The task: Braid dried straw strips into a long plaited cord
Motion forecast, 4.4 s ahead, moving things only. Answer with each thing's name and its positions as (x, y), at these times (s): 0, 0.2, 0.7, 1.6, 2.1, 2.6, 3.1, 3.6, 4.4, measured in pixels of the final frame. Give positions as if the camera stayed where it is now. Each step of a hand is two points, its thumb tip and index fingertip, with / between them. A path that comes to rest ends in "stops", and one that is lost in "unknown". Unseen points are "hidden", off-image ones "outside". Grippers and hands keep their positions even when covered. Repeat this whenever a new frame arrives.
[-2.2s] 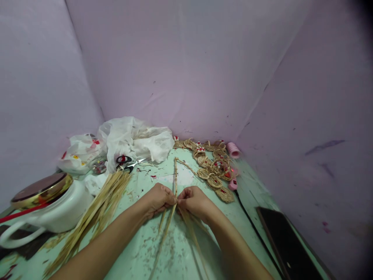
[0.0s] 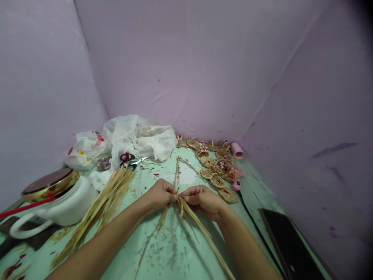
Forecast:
plaited straw cord: (178, 189) (179, 188) (179, 188) (178, 188) (176, 186) (177, 188) (178, 195) (176, 193) (176, 197)
right hand: (183, 200)/(180, 198) (179, 199)/(184, 196) (177, 200)/(183, 196) (178, 199)/(179, 202) (178, 203)/(178, 202) (180, 207)/(178, 204) (181, 209)/(180, 207) (179, 214)/(176, 217) (177, 206)/(179, 210)

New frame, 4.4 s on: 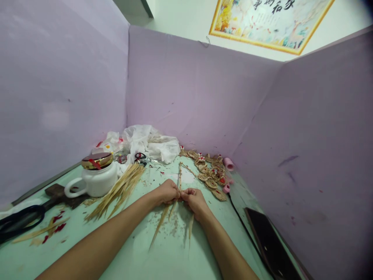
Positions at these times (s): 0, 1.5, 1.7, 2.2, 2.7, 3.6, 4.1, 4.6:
left hand: (179, 197)/(178, 198) (168, 204)/(160, 209) (176, 189)/(173, 192) (178, 193)/(175, 192) (187, 208)/(186, 204) (178, 192)/(175, 192) (179, 197)/(177, 193) (181, 195)/(175, 194)

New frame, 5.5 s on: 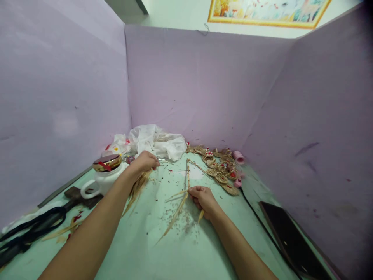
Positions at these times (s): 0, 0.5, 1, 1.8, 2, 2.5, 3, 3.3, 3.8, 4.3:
single dried straw strip: hidden (137, 198) (165, 203) (170, 199) (170, 200) (170, 201) (173, 212) (185, 233) (203, 230) hidden
left hand: (160, 167)/(159, 168) (150, 171)/(149, 171) (181, 192)/(178, 192) (185, 189)/(184, 191) (182, 188)/(182, 191) (187, 189)/(186, 192) (189, 190)/(186, 192) (188, 194)/(189, 196) (190, 195)/(186, 193) unknown

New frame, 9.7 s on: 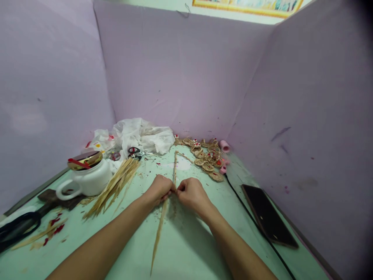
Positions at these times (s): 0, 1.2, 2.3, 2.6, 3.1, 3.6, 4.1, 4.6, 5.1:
left hand: (174, 190)/(172, 189) (175, 195)/(173, 197) (173, 192)/(171, 192) (173, 190)/(168, 191) (170, 192)/(169, 196) (171, 187)/(171, 191) (172, 194)/(168, 195) stops
right hand: (179, 192)/(176, 195) (176, 189)/(177, 189) (176, 196)/(175, 199) (178, 185)/(178, 192) (174, 192)/(178, 194) (173, 191)/(176, 194) (175, 192)/(175, 195) (174, 198)/(174, 202) (173, 192)/(176, 195)

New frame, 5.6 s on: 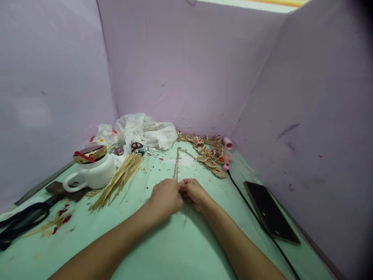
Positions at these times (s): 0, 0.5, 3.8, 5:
plaited straw cord: (177, 173) (177, 175) (176, 177) (180, 179)
small bunch of straw strips: hidden hidden (197, 174) (215, 187)
left hand: (176, 197)/(177, 198) (175, 188)/(176, 191) (179, 191)/(175, 191) (179, 191)/(175, 192)
right hand: (178, 190)/(180, 189) (176, 190)/(178, 189) (195, 157)/(193, 153) (210, 181)/(207, 182)

